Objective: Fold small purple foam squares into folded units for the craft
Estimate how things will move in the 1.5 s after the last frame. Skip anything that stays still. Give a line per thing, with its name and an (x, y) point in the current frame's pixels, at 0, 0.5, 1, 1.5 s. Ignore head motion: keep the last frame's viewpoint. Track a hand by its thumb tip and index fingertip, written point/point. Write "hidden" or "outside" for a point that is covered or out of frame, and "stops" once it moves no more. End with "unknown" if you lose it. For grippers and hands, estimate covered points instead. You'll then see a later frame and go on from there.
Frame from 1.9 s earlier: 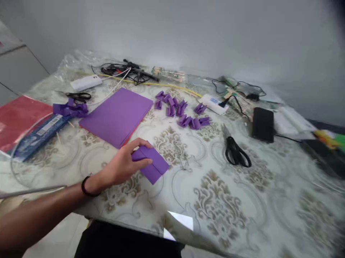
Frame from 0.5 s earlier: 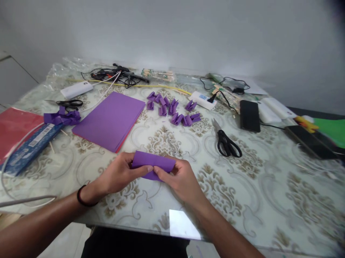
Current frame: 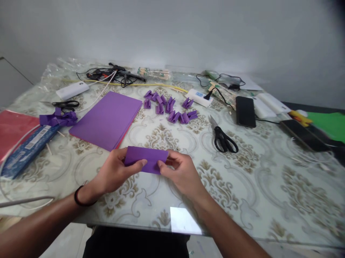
small purple foam square: (147, 159) (150, 161) (150, 163) (161, 156)
left hand: (146, 161)/(142, 165) (149, 165)/(146, 167) (145, 166)/(143, 168) (133, 146)/(134, 149)
right hand: (156, 164)/(159, 165) (151, 164)/(155, 168) (150, 169)/(154, 171) (161, 160)/(166, 163)

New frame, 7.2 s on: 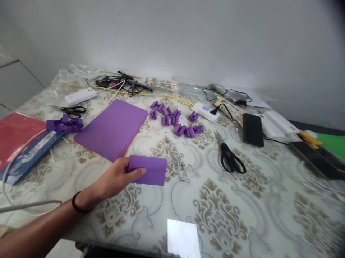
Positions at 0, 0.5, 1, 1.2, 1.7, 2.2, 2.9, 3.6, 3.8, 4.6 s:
small purple foam square: (148, 170) (149, 172) (151, 171) (152, 171) (153, 179) (150, 178) (153, 179) (160, 178) (164, 176) (153, 175)
left hand: (147, 169)/(144, 175) (148, 172)/(146, 177) (150, 172)/(147, 178) (148, 172)/(148, 176) (153, 184)/(144, 188) (152, 182)/(145, 184) (154, 185)/(146, 185) (149, 177)/(145, 178) (144, 167)/(140, 169) (145, 160)/(146, 168)

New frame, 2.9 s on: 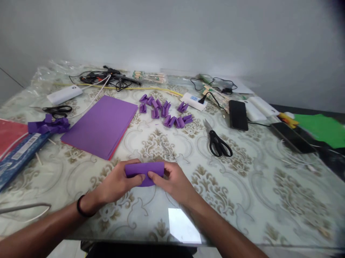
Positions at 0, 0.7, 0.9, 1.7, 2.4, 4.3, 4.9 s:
small purple foam square: (144, 171) (152, 169) (156, 167) (144, 167) (142, 170) hidden hidden
left hand: (145, 176)/(139, 178) (140, 169)/(137, 170) (135, 160)/(131, 162) (135, 154)/(137, 162) unknown
right hand: (147, 174)/(151, 175) (153, 168)/(154, 170) (155, 166)/(155, 167) (150, 184)/(146, 170) (151, 180)/(145, 177) unknown

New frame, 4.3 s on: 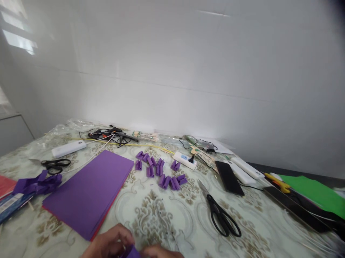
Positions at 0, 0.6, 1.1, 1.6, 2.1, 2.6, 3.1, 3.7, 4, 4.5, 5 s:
small purple foam square: hidden hidden outside outside outside outside outside outside outside (137, 245) outside

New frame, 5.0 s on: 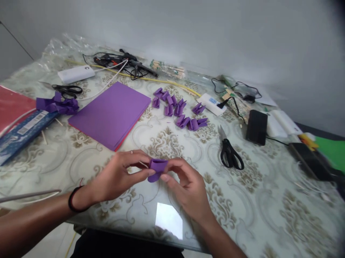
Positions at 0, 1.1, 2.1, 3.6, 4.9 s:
small purple foam square: (157, 169) (158, 181) (151, 180) (155, 180) (157, 180)
left hand: (155, 172)/(157, 170) (159, 179)/(161, 179) (158, 177)/(163, 163) (153, 176)/(154, 179) (147, 174)/(151, 180)
right hand: (161, 174)/(163, 167) (164, 178)/(167, 187) (165, 171)/(166, 184) (158, 176)/(157, 179) (166, 179)/(168, 187)

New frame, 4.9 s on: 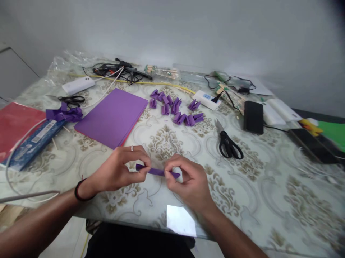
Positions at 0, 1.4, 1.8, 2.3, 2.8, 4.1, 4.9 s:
small purple foam square: (157, 172) (150, 165) (156, 170) (158, 176) (164, 169) (160, 173) (159, 176)
left hand: (148, 167)/(151, 172) (148, 162)/(149, 166) (155, 172)/(157, 173) (150, 174)/(154, 176) (146, 163)/(150, 157) (159, 175)/(152, 182) (158, 173)/(152, 176)
right hand: (165, 171)/(167, 177) (178, 163)/(179, 168) (160, 170)/(160, 175) (163, 173)/(164, 180) (170, 168)/(171, 173) (161, 172)/(154, 168) (160, 167)/(167, 184)

